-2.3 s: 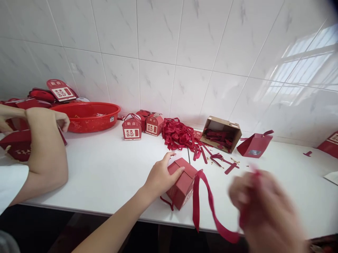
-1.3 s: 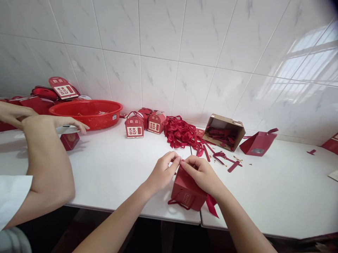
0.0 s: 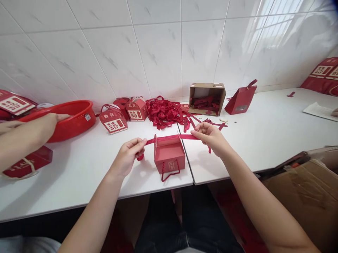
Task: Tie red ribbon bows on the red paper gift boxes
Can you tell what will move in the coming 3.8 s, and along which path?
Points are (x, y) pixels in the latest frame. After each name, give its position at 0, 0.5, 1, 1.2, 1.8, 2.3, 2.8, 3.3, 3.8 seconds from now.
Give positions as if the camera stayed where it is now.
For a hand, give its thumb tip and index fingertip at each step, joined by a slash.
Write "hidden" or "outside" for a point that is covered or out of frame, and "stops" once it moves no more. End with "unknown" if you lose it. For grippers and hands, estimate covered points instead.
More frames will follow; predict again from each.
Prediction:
red satin ribbon: (172, 138) (173, 138) (167, 139) (167, 138) (166, 139) (168, 139) (170, 139) (170, 124) (160, 123)
left hand: (147, 141)/(142, 149) (155, 145)/(153, 151) (147, 151)/(152, 160) (129, 137)/(137, 133) (134, 95)/(143, 97) (147, 97)/(152, 97) (156, 86)/(160, 90) (176, 111)/(172, 124) (156, 109)/(161, 125)
right hand: (191, 131)/(198, 132) (189, 139)/(197, 140) (192, 142)/(186, 147) (200, 133)/(198, 127) (186, 100)/(186, 101) (194, 77)/(193, 84) (192, 72)/(193, 80) (175, 108)/(176, 112) (179, 115)/(164, 122)

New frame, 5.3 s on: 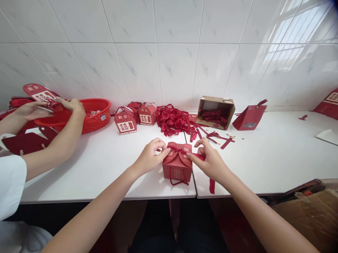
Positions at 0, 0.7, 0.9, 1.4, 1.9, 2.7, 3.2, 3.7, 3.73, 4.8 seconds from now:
red paper gift box: (177, 164) (185, 162) (186, 164) (182, 168) (179, 169) (179, 164) (181, 168) (293, 123) stops
red satin ribbon: (180, 151) (185, 151) (186, 152) (182, 149) (178, 150) (176, 150) (175, 155) (297, 113) stops
left hand: (170, 149)/(163, 157) (167, 161)/(164, 161) (176, 153)/(174, 161) (175, 156)/(185, 154) (179, 154)/(183, 157) (165, 151)/(164, 156) (171, 155)/(174, 152) (144, 142)/(143, 136) (147, 142)/(145, 136) (153, 172)/(151, 178)
right hand: (189, 153)/(197, 150) (203, 144)/(201, 150) (194, 145)/(195, 152) (184, 155)/(182, 159) (186, 158)/(185, 160) (197, 154)/(199, 156) (187, 176)/(181, 152) (247, 151)/(251, 144) (240, 152)/(244, 145) (206, 153)/(207, 151)

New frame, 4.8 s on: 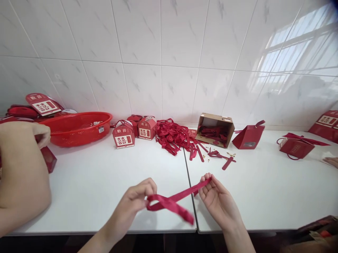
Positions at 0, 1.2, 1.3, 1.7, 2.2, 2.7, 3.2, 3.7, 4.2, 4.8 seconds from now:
red paper gift box: (124, 136) (141, 139) (158, 158) (176, 187) (179, 191) (179, 192) (178, 194) (178, 194) (180, 193) (181, 193)
red satin ribbon: (172, 200) (177, 212) (176, 214) (178, 218) (185, 220) (188, 223) (188, 224) (196, 222) (214, 185) (195, 181)
left hand: (150, 201)/(147, 209) (142, 142)/(134, 131) (151, 160)/(151, 142) (157, 189)/(176, 178) (179, 173)/(188, 173) (189, 173)/(191, 174) (191, 176)/(192, 175) (189, 169)/(190, 172) (178, 164)/(171, 148) (179, 172)/(176, 155)
right hand: (209, 177)/(210, 174) (228, 188)/(227, 182) (226, 189)/(227, 182) (225, 195)/(221, 201) (210, 180)/(209, 196) (205, 175)/(203, 188) (206, 175)/(204, 189) (199, 170)/(196, 172) (259, 172)/(253, 175) (207, 160)/(205, 165)

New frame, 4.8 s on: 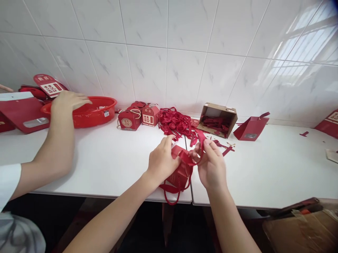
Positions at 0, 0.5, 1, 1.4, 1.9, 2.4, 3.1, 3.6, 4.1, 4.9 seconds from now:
red satin ribbon: (192, 159) (178, 162) (177, 164) (177, 165) (177, 168) (184, 154) (182, 158) (185, 161) (179, 152) (179, 152)
left hand: (178, 153)/(176, 138) (170, 152)/(167, 145) (170, 155)/(166, 148) (170, 156)/(167, 148) (170, 146)/(168, 154) (163, 148)/(162, 150) (175, 158)/(173, 155) (164, 160)/(151, 166) (158, 173)/(159, 179) (141, 151)/(140, 150)
right hand: (205, 141)/(203, 146) (176, 150)/(178, 157) (177, 152)/(179, 159) (176, 155)/(178, 161) (172, 155)/(174, 160) (205, 160)/(200, 164) (188, 158)/(192, 159) (201, 161)/(209, 163) (196, 171)/(197, 185) (215, 157)/(216, 159)

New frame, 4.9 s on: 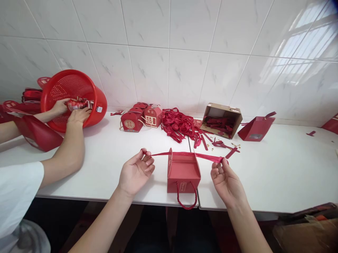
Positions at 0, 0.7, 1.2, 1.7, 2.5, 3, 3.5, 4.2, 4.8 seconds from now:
red satin ribbon: (185, 154) (185, 156) (187, 156) (198, 121) (188, 135) (181, 161) (182, 161) (183, 162) (185, 163)
left hand: (145, 153)/(145, 152) (156, 110)/(162, 116) (190, 99)/(195, 101) (202, 121)/(198, 127) (173, 132)/(173, 139) (132, 169)/(132, 175) (176, 163)/(173, 153) (179, 163)/(169, 154) (169, 154)/(162, 166)
right hand: (222, 159)/(222, 161) (230, 125)/(226, 123) (215, 105)/(209, 109) (207, 116)/(200, 120) (219, 133)/(213, 129) (237, 170)/(238, 173) (190, 168)/(188, 151) (192, 160)/(189, 155) (202, 165)/(215, 171)

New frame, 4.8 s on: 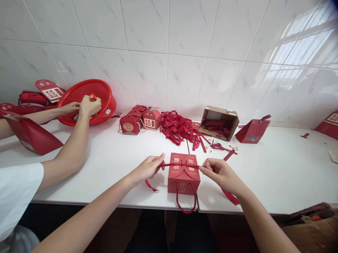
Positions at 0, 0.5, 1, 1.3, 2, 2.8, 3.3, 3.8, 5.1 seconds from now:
red paper gift box: (183, 174) (181, 178) (181, 175) (180, 178) (182, 181) (181, 181) (181, 181) (180, 180) (178, 177)
left hand: (168, 156)/(161, 169) (174, 161)/(176, 170) (179, 161)/(185, 160) (177, 161)/(182, 165) (174, 166)/(182, 167) (177, 168)/(184, 168) (176, 163)/(175, 170) (177, 168)/(179, 174) (171, 158)/(171, 159)
right hand: (201, 167)/(214, 173) (201, 159)/(206, 172) (195, 159)/(201, 177) (188, 161)/(188, 175) (181, 168)/(189, 175) (186, 171)/(189, 168) (186, 172)/(189, 172) (186, 173)/(190, 176) (192, 165)/(193, 167)

